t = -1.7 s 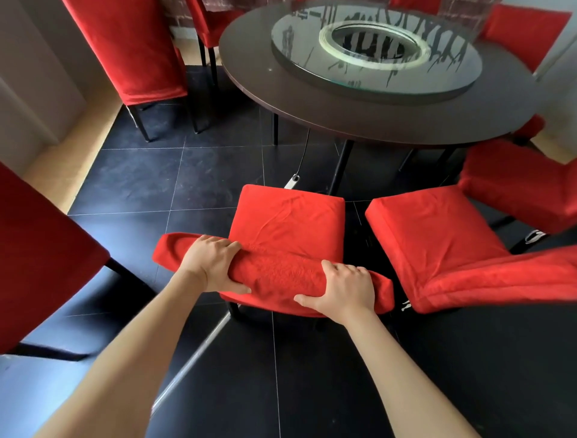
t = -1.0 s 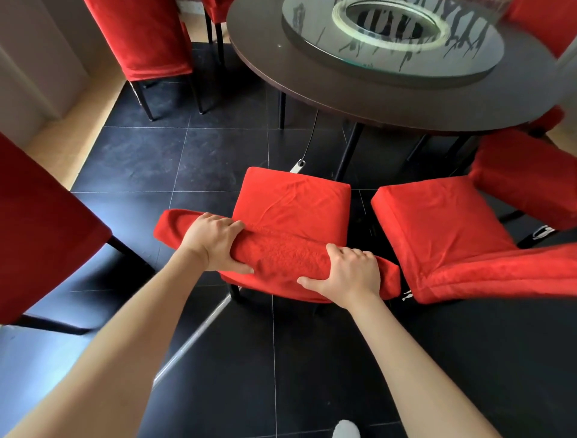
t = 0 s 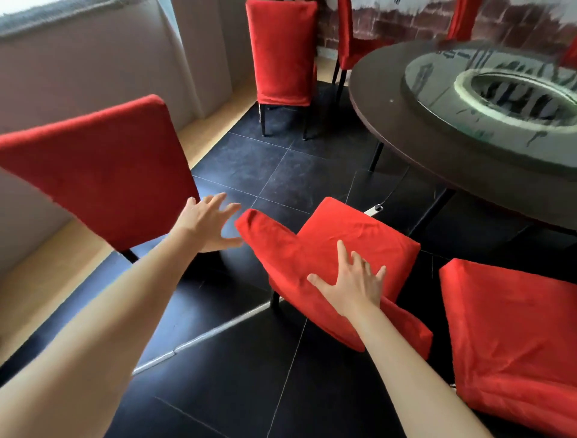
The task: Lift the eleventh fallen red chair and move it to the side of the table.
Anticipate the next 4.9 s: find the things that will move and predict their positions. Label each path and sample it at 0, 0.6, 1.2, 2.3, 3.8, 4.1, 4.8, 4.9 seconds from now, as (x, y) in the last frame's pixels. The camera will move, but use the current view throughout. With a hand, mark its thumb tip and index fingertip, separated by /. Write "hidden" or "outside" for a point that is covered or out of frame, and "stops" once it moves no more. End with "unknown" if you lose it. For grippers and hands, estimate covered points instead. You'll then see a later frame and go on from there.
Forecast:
red covered dining chair: (115, 173) (115, 173) (115, 173) (110, 160) (121, 151) (132, 128) (123, 131) (120, 134)
left hand: (245, 241)/(241, 201) (79, 180)/(62, 143) (69, 132)/(45, 111) (73, 137)/(65, 137) (81, 124)/(81, 118) (95, 101)/(97, 101) (76, 101)/(89, 99) (68, 103)/(83, 100)
right hand: (309, 272)/(342, 238) (153, 188)/(176, 149) (107, 139)/(120, 106) (106, 139)/(119, 119) (100, 121)/(138, 122) (110, 96)/(148, 107) (99, 107)/(137, 111) (94, 113)/(131, 114)

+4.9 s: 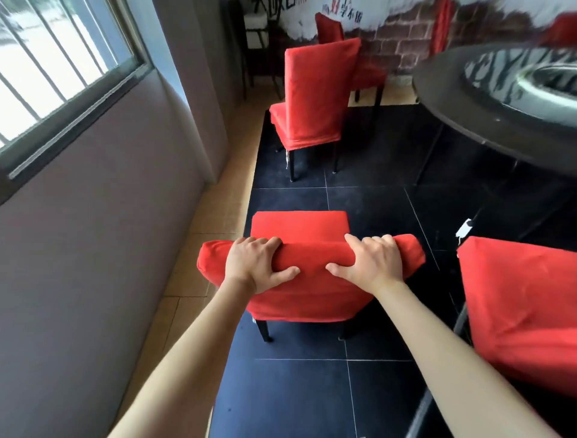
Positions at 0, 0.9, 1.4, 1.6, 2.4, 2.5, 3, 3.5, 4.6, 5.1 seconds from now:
red covered dining chair: (305, 268) (307, 255) (322, 200) (324, 185) (295, 193) (295, 192) (309, 176) (336, 157) (350, 141) (350, 143)
left hand: (299, 268)/(274, 247) (296, 248)/(284, 225) (314, 191)/(304, 180) (317, 176)/(308, 167) (279, 178)/(286, 165) (278, 177)/(286, 165) (295, 162)/(304, 152) (323, 140)/(329, 135) (340, 124)/(342, 121) (338, 125)/(345, 120)
right hand: (324, 266)/(352, 243) (325, 250)/(363, 253) (338, 192)/(368, 202) (340, 178)/(369, 188) (300, 193)/(320, 204) (299, 192)/(319, 204) (314, 168)/(334, 185) (341, 145)/(358, 162) (356, 128)/(371, 145) (353, 127)/(375, 143)

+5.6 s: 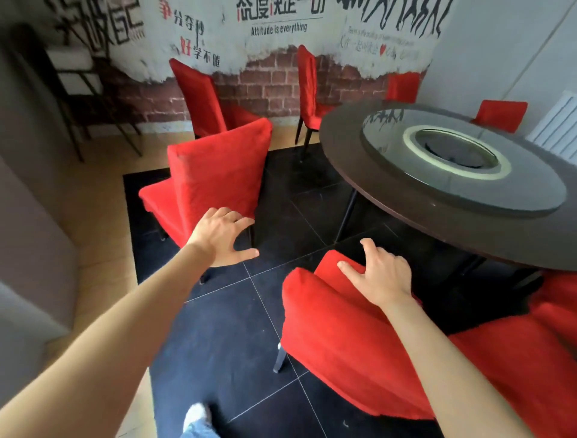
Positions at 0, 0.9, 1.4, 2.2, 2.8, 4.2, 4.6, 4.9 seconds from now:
red covered dining chair: (212, 181) (212, 181) (216, 182) (215, 185) (191, 197) (172, 206) (172, 215) (180, 221)
left hand: (258, 252)/(251, 220) (203, 151)/(193, 140) (213, 147)/(197, 142) (206, 151)/(188, 145) (152, 165)/(141, 158) (108, 168)/(115, 164) (92, 188)/(105, 182) (95, 191)/(110, 187)
right hand: (342, 259)/(365, 240) (229, 159)/(242, 147) (234, 144)/(236, 128) (229, 148)/(238, 138) (182, 163)/(206, 158) (143, 177)/(176, 176) (134, 203)/(166, 201) (133, 212)/(161, 212)

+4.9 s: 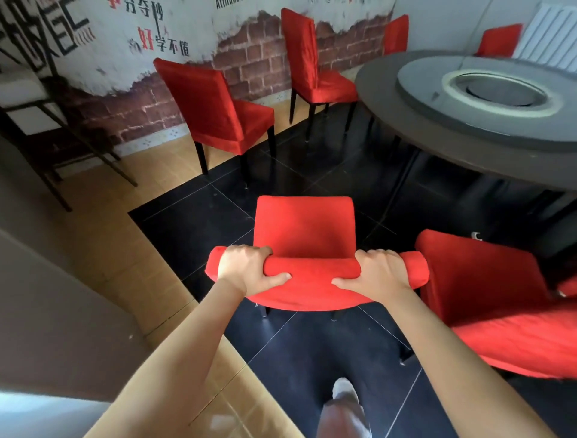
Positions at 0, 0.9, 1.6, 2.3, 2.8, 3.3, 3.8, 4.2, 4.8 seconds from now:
red covered dining chair: (308, 258) (328, 223) (337, 167) (309, 161) (291, 155) (294, 142) (294, 136) (297, 138) (340, 228)
left hand: (287, 273)/(269, 256) (314, 214)/(296, 206) (326, 161)/(309, 160) (293, 154)/(282, 151) (280, 146)/(278, 140) (282, 132)/(283, 129) (285, 126)/(283, 123) (288, 133)/(283, 123) (284, 122)/(296, 111)
right hand: (333, 281)/(364, 268) (352, 229)/(381, 223) (356, 178)/(381, 175) (317, 173)/(344, 179) (298, 162)/(323, 169) (297, 154)/(317, 158) (297, 148)/(315, 151) (298, 148)/(316, 151) (305, 128)/(330, 135)

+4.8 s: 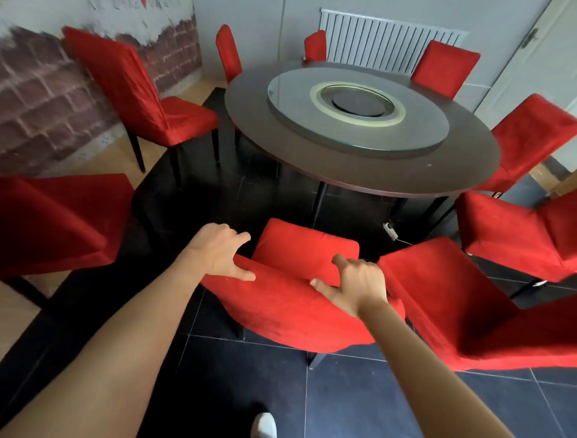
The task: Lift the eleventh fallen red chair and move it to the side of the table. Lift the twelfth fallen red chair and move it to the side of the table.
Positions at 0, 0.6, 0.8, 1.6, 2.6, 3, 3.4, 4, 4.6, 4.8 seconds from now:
red covered dining chair: (56, 226) (56, 226) (56, 226) (56, 226) outside outside outside outside outside outside
left hand: (257, 272)/(249, 232) (133, 199)/(111, 170) (54, 204)/(22, 176) outside outside outside outside outside outside outside
right hand: (312, 280)/(337, 265) (214, 208)/(228, 183) (144, 199)/(155, 171) outside outside outside outside outside outside outside

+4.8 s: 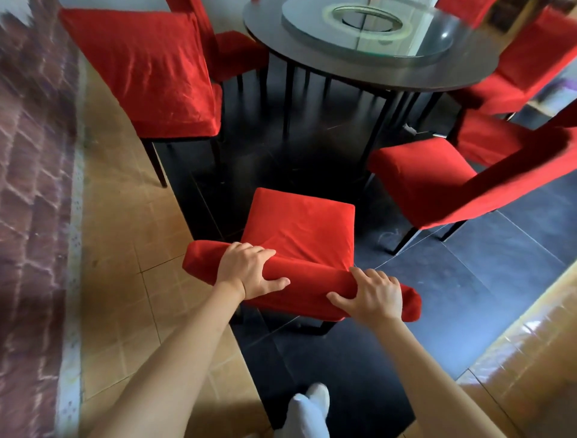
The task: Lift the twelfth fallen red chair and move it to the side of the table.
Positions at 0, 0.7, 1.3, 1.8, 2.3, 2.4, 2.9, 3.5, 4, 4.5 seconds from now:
red covered dining chair: (300, 260) (302, 225) (303, 190) (302, 172) (304, 173) (304, 173) (308, 159) stops
left hand: (289, 278)/(272, 251) (292, 207)/(276, 195) (294, 148)/(280, 146) (290, 119)/(280, 119) (289, 117)/(279, 115) (289, 119)/(280, 114) (253, 97)/(238, 88) (127, 54)/(103, 38) (102, 28)/(83, 11) (124, 19)/(113, 10)
right hand: (327, 292)/(351, 272) (323, 222)/(347, 219) (320, 160)/(341, 166) (313, 130)/(334, 138) (312, 128)/(333, 136) (312, 127)/(332, 135) (294, 118)/(311, 106) (183, 67)/(194, 49) (138, 38)/(149, 18) (151, 28)/(159, 5)

